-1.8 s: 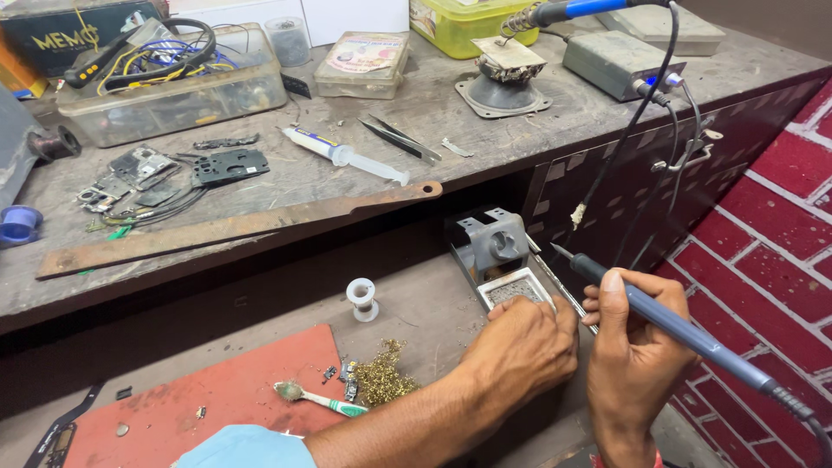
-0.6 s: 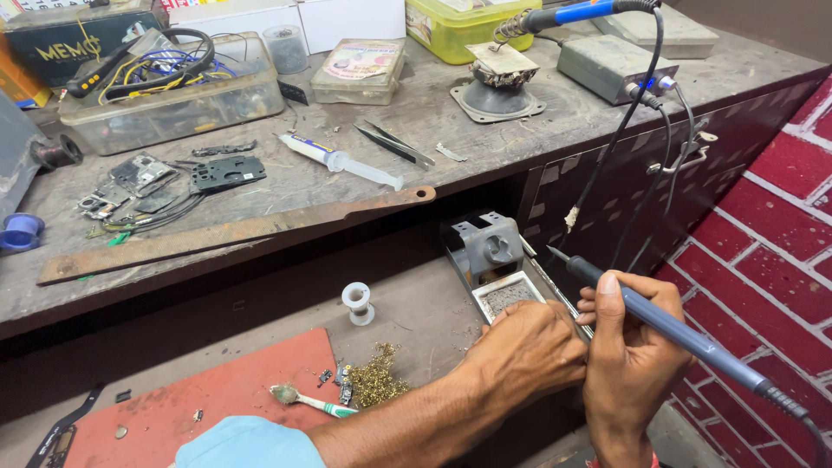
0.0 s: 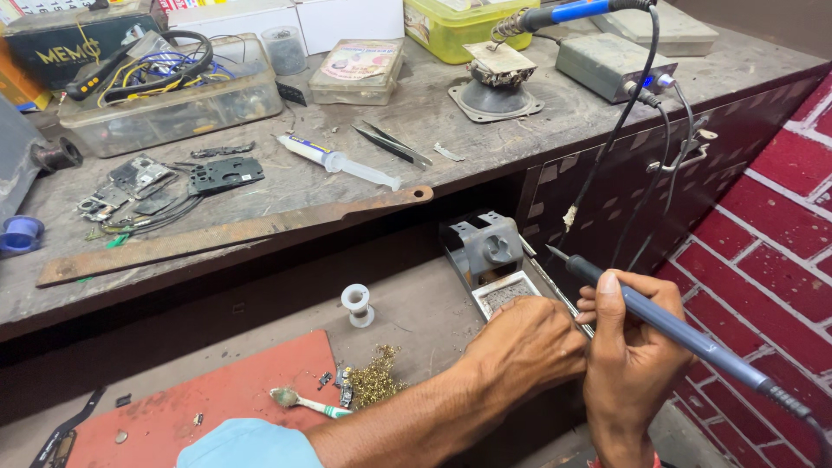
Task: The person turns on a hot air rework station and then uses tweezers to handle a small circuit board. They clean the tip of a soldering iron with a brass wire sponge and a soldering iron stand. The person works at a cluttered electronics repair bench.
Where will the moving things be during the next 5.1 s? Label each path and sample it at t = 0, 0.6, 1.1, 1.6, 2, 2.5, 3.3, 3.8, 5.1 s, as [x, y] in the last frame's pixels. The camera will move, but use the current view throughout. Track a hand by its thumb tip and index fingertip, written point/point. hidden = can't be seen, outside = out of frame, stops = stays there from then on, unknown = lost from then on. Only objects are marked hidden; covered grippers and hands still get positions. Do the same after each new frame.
left hand: [547, 346]/[526, 348] [548, 342]/[529, 345] [532, 353]/[517, 349] [504, 336]/[533, 306] [441, 318]/[448, 296] [506, 347]/[464, 286] [505, 351]/[463, 318] [493, 312]/[551, 289] [523, 308]/[519, 308]

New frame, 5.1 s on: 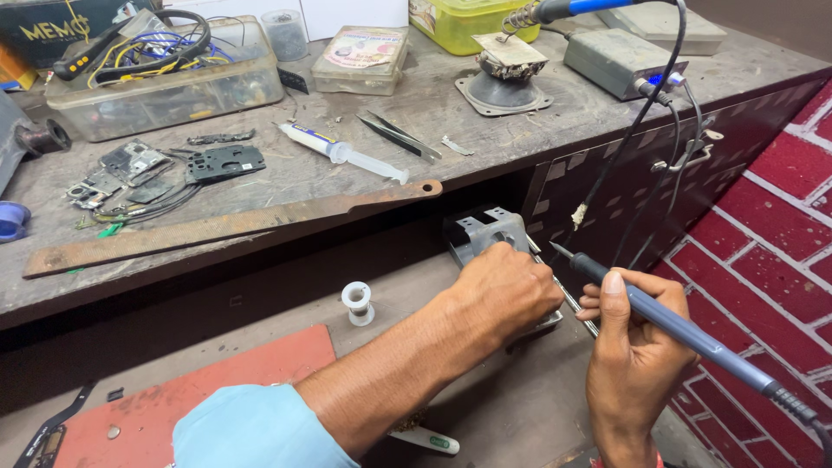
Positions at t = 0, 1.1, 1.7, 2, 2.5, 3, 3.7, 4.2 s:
grey-blue soldering iron: [672, 322] [670, 323] [667, 327] [666, 328] [676, 331] [657, 319] stops
brass wire sponge: [401, 419] [401, 419] [401, 419] [401, 419] [413, 402] [423, 384] [424, 392] [415, 346]
left hand: [528, 306]/[524, 306] [537, 310]/[529, 312] [448, 256]/[445, 256] [410, 383]/[431, 313] [415, 398]/[423, 385] [467, 388]/[461, 334] [464, 412]/[475, 323] [447, 337]/[471, 309]
right hand: [613, 275]/[609, 282] [609, 276]/[610, 278] [601, 280]/[601, 285] [601, 283]/[599, 290] [609, 283]/[607, 292] [605, 279]/[601, 293] stops

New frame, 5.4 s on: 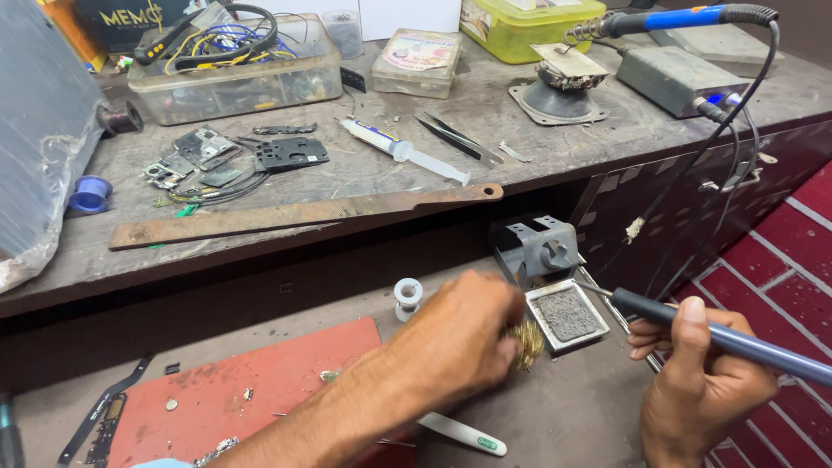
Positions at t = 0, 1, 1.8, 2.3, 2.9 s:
grey-blue soldering iron: [732, 342] [741, 368] [741, 362] [748, 351] [749, 342]
brass wire sponge: [524, 341] [557, 311] [556, 324] [565, 331] [554, 322]
left hand: [514, 343]/[521, 328] [552, 333]/[550, 292] [562, 335]/[553, 302] [538, 331]/[559, 306] [554, 314]/[561, 332]
right hand: [695, 300]/[667, 326] [703, 333]/[668, 341] [688, 336]/[664, 345] [698, 318]/[659, 352] [690, 319]/[662, 323]

